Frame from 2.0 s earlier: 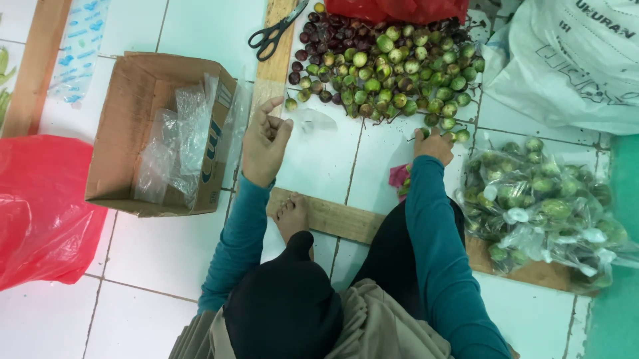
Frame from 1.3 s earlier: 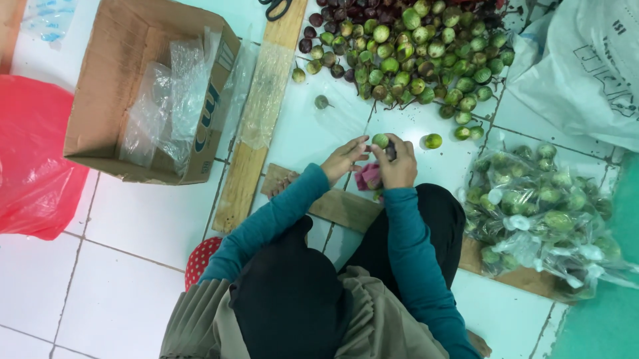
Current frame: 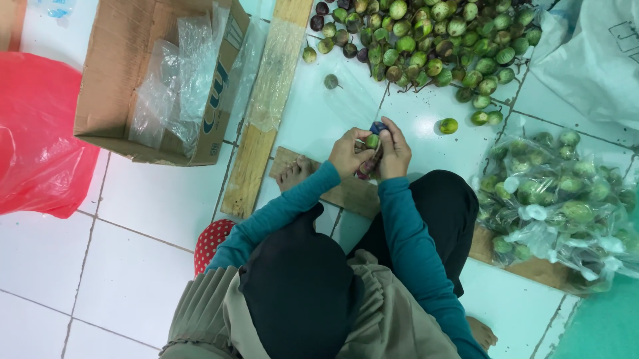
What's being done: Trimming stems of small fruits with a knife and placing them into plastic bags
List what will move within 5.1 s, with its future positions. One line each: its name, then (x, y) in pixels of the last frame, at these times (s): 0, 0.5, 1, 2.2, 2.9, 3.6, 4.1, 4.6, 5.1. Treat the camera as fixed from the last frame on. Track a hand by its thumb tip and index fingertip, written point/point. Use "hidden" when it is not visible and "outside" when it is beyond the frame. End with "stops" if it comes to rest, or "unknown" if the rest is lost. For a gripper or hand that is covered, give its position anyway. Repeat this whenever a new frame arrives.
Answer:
pink and blue patterned cloth: (371, 156) (374, 154) (379, 154) (365, 158) (364, 162) (369, 154) (371, 157) (388, 162) (395, 169)
small round green fruit: (371, 142) (373, 144) (374, 141) (363, 142) (363, 147) (357, 138) (361, 141) (372, 143) (391, 148)
left hand: (371, 149)/(369, 132) (372, 150)/(369, 134) (379, 152)/(376, 132) (365, 148)/(361, 136) (354, 148)/(366, 125) (361, 142)/(343, 101) (366, 147)/(353, 101) (374, 151)/(362, 104) (395, 152)/(395, 106)
right hand: (386, 131)/(385, 117) (388, 130)/(390, 117) (395, 130)/(398, 116) (372, 135)/(365, 125) (374, 137)/(373, 126) (383, 138)/(387, 120) (386, 137)/(381, 123) (415, 136)/(415, 126) (407, 142)/(409, 137)

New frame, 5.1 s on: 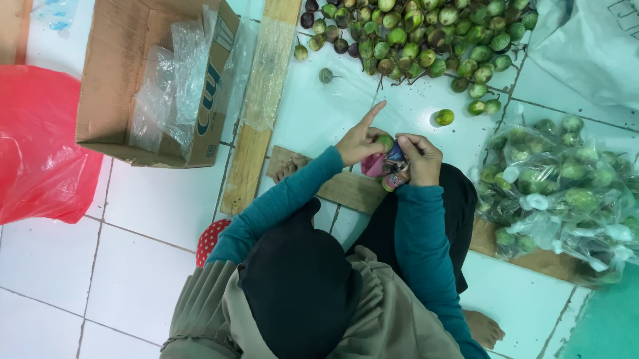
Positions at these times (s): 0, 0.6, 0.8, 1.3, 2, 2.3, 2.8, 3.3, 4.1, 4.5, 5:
pink and blue patterned cloth: (388, 165) (405, 163) (403, 164) (390, 163) (385, 164) (385, 166) (393, 155) (389, 149) (398, 148) (381, 162) (381, 175)
small clear plastic bag with fruit: (343, 87) (343, 87) (343, 87) (354, 100) (353, 123) (334, 111) (314, 93) stops
small round green fruit: (384, 144) (423, 129) (420, 131) (397, 123) (344, 143) (337, 129) (329, 120) stops
green fruit with long stem: hidden hidden hidden hidden hidden hidden hidden hidden (390, 106) (387, 140) (385, 161)
left hand: (386, 148)/(385, 101) (394, 134)/(394, 122) (395, 128)/(395, 114) (386, 122)/(395, 106) (355, 109)/(366, 88) (314, 90)/(318, 72) (279, 66)/(272, 49) (358, 56)/(346, 39) (388, 107)/(388, 99) (388, 145)/(394, 132) (387, 163)/(386, 151)
right hand: (399, 137)/(401, 132) (442, 135)/(439, 141) (438, 135)/(436, 139) (400, 122)/(404, 122) (395, 111)/(395, 102) (407, 132)/(416, 118) (426, 128)/(436, 115) (414, 128)/(431, 109) (440, 124)/(442, 119) (396, 137)/(400, 128) (397, 153)/(401, 146)

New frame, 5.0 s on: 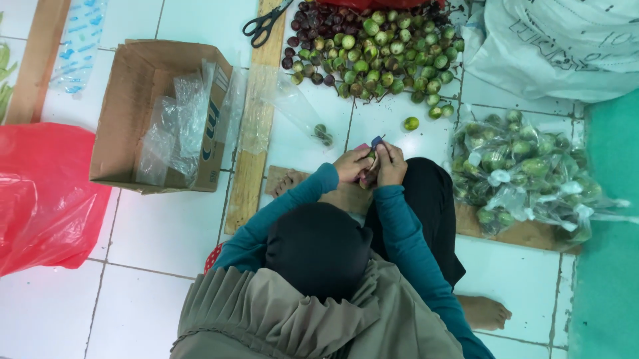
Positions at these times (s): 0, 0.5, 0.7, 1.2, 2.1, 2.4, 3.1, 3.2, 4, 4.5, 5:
pink and blue patterned cloth: (369, 168) (367, 172) (358, 175) (365, 163) (368, 160) (365, 164) (363, 163) (363, 164) (360, 160) stops
green fruit with long stem: (371, 157) (367, 161) (358, 165) (365, 171) (349, 158) (348, 161) (348, 160) (348, 160) (349, 163) (344, 163) (349, 165)
left hand: (373, 159)/(371, 151) (370, 163)/(368, 152) (365, 160)/(365, 149) (364, 171)/(366, 161) (358, 165)/(355, 153) (355, 169)/(354, 156) (349, 162)/(349, 150) (344, 159)/(348, 150) (353, 171)/(349, 150) (349, 173)/(346, 152) (355, 174)/(349, 154)
right hand: (380, 145)/(383, 140) (379, 153)/(381, 146) (367, 160)/(370, 153) (379, 151)/(381, 145) (365, 162)/(358, 153) (379, 158)/(372, 148) (375, 158)/(375, 142) (373, 160)/(375, 144) (363, 167)/(353, 152) (359, 168)/(348, 155) (365, 169)/(351, 154)

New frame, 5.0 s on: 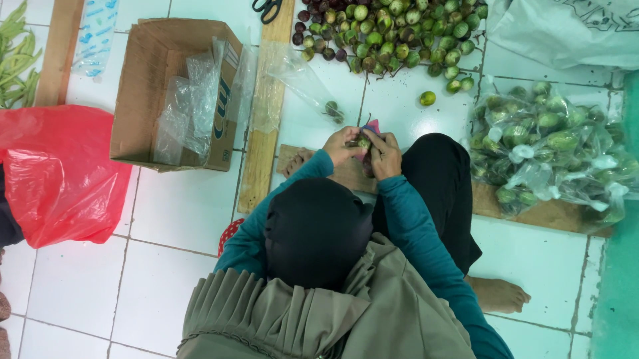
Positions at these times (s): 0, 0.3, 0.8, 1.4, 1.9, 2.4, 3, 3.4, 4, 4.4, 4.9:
pink and blue patterned cloth: (368, 136) (368, 137) (369, 138) (368, 144) (370, 143) (368, 135) (359, 145) (359, 138) (359, 138) (362, 148) (357, 142)
green fruit with long stem: (362, 142) (357, 139) (360, 142) (362, 140) (362, 143) (353, 138) (356, 137) (349, 141) (348, 142) (348, 140) (348, 119)
left hand: (369, 151)/(363, 131) (366, 149)/(363, 126) (364, 151)/(363, 129) (363, 151)/(364, 130) (364, 152)/(368, 133) (357, 145)/(356, 129) (360, 149)/(358, 126) (362, 148)/(351, 135) (358, 148)/(349, 141) (349, 144)/(346, 143) (326, 108)/(332, 108)
right hand: (379, 144)/(364, 129) (372, 146)/(360, 136) (377, 143)/(364, 130) (378, 137)/(370, 122) (382, 135)/(380, 127) (364, 141)/(361, 129) (366, 142)/(361, 126) (364, 145)/(355, 132) (364, 147)/(351, 139) (376, 144)/(381, 124) (347, 123)/(343, 109)

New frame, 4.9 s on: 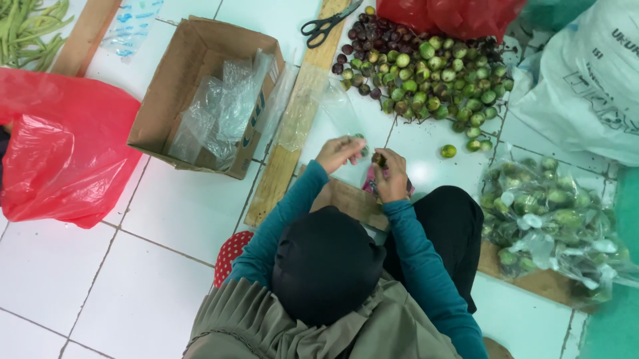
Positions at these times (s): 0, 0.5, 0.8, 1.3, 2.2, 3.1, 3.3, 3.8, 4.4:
small clear plastic bag with fruit: (341, 116) (346, 119) (343, 116) (347, 118) (368, 129) (376, 133) (382, 129) (400, 126) (396, 147)
green fruit with long stem: (378, 159) (359, 104) (350, 83) (346, 82) (370, 124) hidden hidden hidden hidden
left hand: (360, 144)/(364, 144) (332, 103)/(330, 97) (329, 96)/(321, 85) (332, 100)/(329, 99) (369, 119)/(368, 118) (362, 122)/(363, 118) (362, 142)/(354, 104) (387, 159)/(384, 142) (393, 166)/(405, 143)
right hand: (376, 162)/(377, 148) (360, 108)/(370, 95) (349, 84)/(359, 71) (348, 84)/(357, 73) (371, 108)/(373, 109) (380, 126)/(377, 123) (379, 125)/(378, 124) (413, 99)/(413, 96) (397, 112)/(400, 106)

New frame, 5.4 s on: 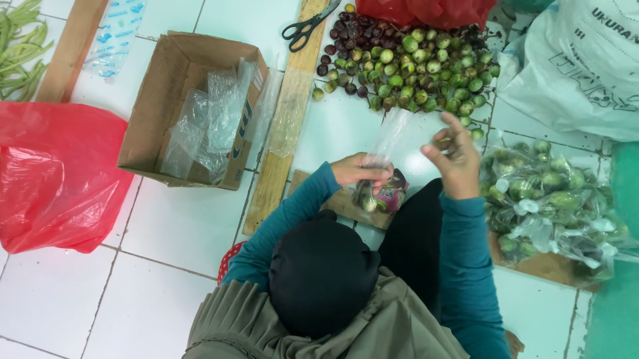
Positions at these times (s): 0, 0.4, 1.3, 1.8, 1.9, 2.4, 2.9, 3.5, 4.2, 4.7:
small clear plastic bag with fruit: (380, 160) (384, 166) (379, 178) (378, 196) (381, 191) (397, 171) (394, 171) (394, 171) (409, 178) (466, 192)
left hand: (389, 176)/(391, 181) (391, 184)/(393, 184) (382, 176)/(381, 187) (385, 186)/(383, 197) (386, 182)/(390, 185) (403, 148)/(411, 138) (402, 156)/(401, 149) (399, 152)/(394, 152) (415, 161)/(416, 161) (476, 185)/(480, 170)
right hand: (420, 145)/(438, 118) (422, 139)/(427, 126) (418, 170)/(425, 150) (395, 199)/(391, 199) (403, 185)/(400, 190) (413, 151)/(407, 151) (405, 158)/(403, 155) (405, 162)/(420, 148) (416, 163)/(419, 159) (493, 169)/(495, 164)

